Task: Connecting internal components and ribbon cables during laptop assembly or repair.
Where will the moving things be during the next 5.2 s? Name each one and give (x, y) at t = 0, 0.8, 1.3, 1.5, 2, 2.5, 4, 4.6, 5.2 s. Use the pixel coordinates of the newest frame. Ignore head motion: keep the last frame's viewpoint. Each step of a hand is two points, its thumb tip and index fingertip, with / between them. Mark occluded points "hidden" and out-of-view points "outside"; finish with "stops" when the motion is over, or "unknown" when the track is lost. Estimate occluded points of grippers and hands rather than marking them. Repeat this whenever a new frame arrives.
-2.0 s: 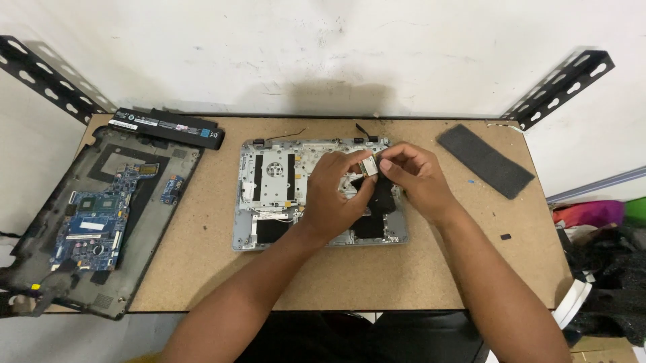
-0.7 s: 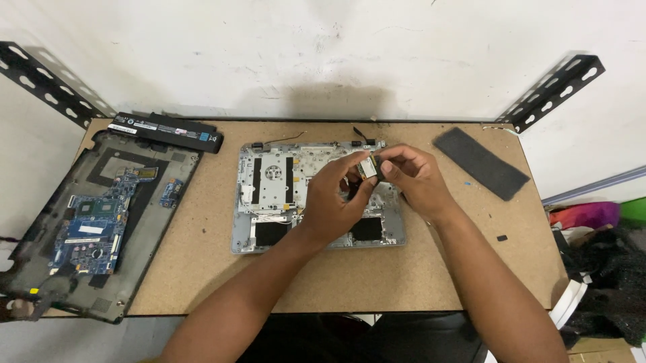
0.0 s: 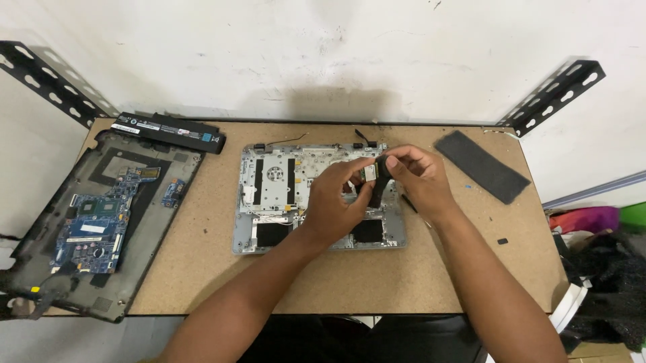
small wireless card with white label: (370, 172) (372, 173) (367, 169) (366, 170) (367, 172) (334, 169) hidden (229, 154) (234, 149)
dark gray cleaning cloth: (380, 184) (384, 182) (376, 189) (374, 194) (374, 201) (395, 175) (395, 174) (404, 173) (402, 175)
left hand: (371, 182)/(372, 156) (374, 185)/(371, 156) (372, 180)/(367, 153) (371, 180)/(368, 153) (372, 178)/(367, 162) (339, 167)/(341, 168) (217, 134)/(224, 133) (238, 154)/(238, 152) (233, 153)/(238, 140)
right hand: (386, 157)/(383, 157) (391, 151)/(389, 155) (376, 163)/(377, 157) (374, 168)/(376, 159) (373, 171)/(373, 171) (412, 140)/(412, 144) (409, 141)/(406, 141) (418, 140)/(417, 136) (413, 139)/(412, 137)

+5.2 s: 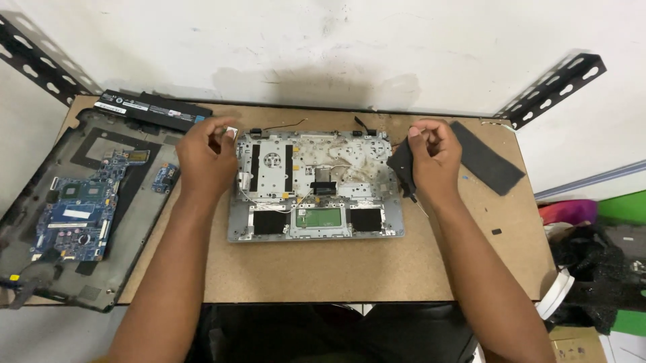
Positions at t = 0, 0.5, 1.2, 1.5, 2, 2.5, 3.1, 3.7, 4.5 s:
small wireless card with white label: (231, 133) (269, 134) (364, 155) (362, 156) (360, 161) (357, 161) (357, 158) (362, 162) (361, 162)
dark gray cleaning cloth: (403, 164) (393, 146) (370, 167) (370, 169) (364, 175) (360, 144) (371, 156) (373, 165) (367, 175)
left hand: (230, 137)/(236, 123) (272, 140)/(268, 128) (363, 157)/(362, 147) (359, 159)/(359, 148) (356, 161)/(357, 153) (357, 164)/(361, 155) (354, 162)/(355, 154) (358, 164)/(354, 154) (359, 165)/(360, 159)
right hand: (416, 128)/(415, 126) (421, 127)/(423, 124) (382, 153)/(377, 142) (384, 153)/(373, 144) (370, 161)/(371, 139) (366, 166)/(383, 133) (374, 159)/(385, 131) (371, 161)/(379, 145) (369, 169)/(375, 159)

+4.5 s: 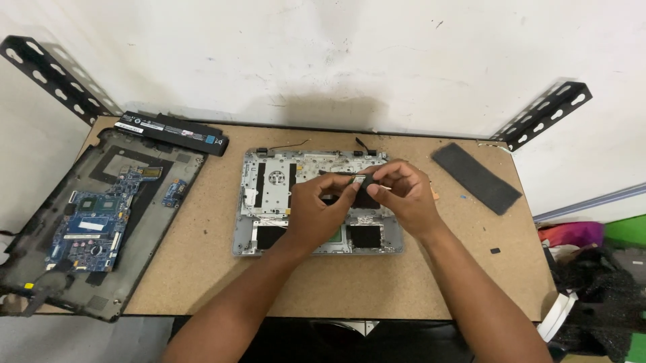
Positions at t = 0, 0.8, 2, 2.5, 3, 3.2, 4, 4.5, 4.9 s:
right hand: (367, 187)/(374, 177) (370, 182)/(380, 165) (375, 181)/(384, 165) (368, 181)/(377, 165) (366, 184)/(378, 169) (369, 185)/(381, 170) (370, 181)/(380, 166) (368, 184)/(375, 170) (370, 184)/(375, 171)

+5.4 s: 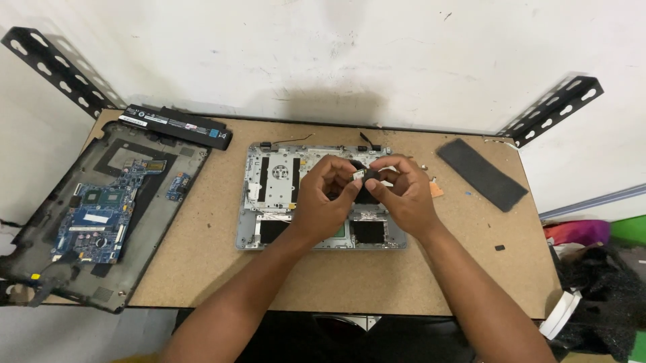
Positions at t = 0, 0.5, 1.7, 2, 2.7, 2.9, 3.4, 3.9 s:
small wireless card with white label: (359, 176) (364, 177) (339, 180) (341, 184) (339, 173) (346, 172) (365, 181) (360, 175)
dark gray cleaning cloth: (366, 189) (371, 188) (369, 189) (370, 191) (366, 187) (370, 174) (375, 173) (369, 170)
left hand: (354, 180)/(353, 172) (364, 184)/(359, 173) (338, 168)/(344, 166) (340, 175)/(345, 172) (336, 166)/(341, 163) (343, 167)/(342, 163) (363, 181)/(360, 181) (359, 178)/(352, 180)
right hand: (370, 180)/(375, 167) (372, 179)/(373, 171) (351, 196)/(357, 173) (346, 199)/(357, 181) (369, 186)/(362, 188) (383, 175)/(375, 172) (383, 171)/(387, 159) (371, 182)/(371, 165)

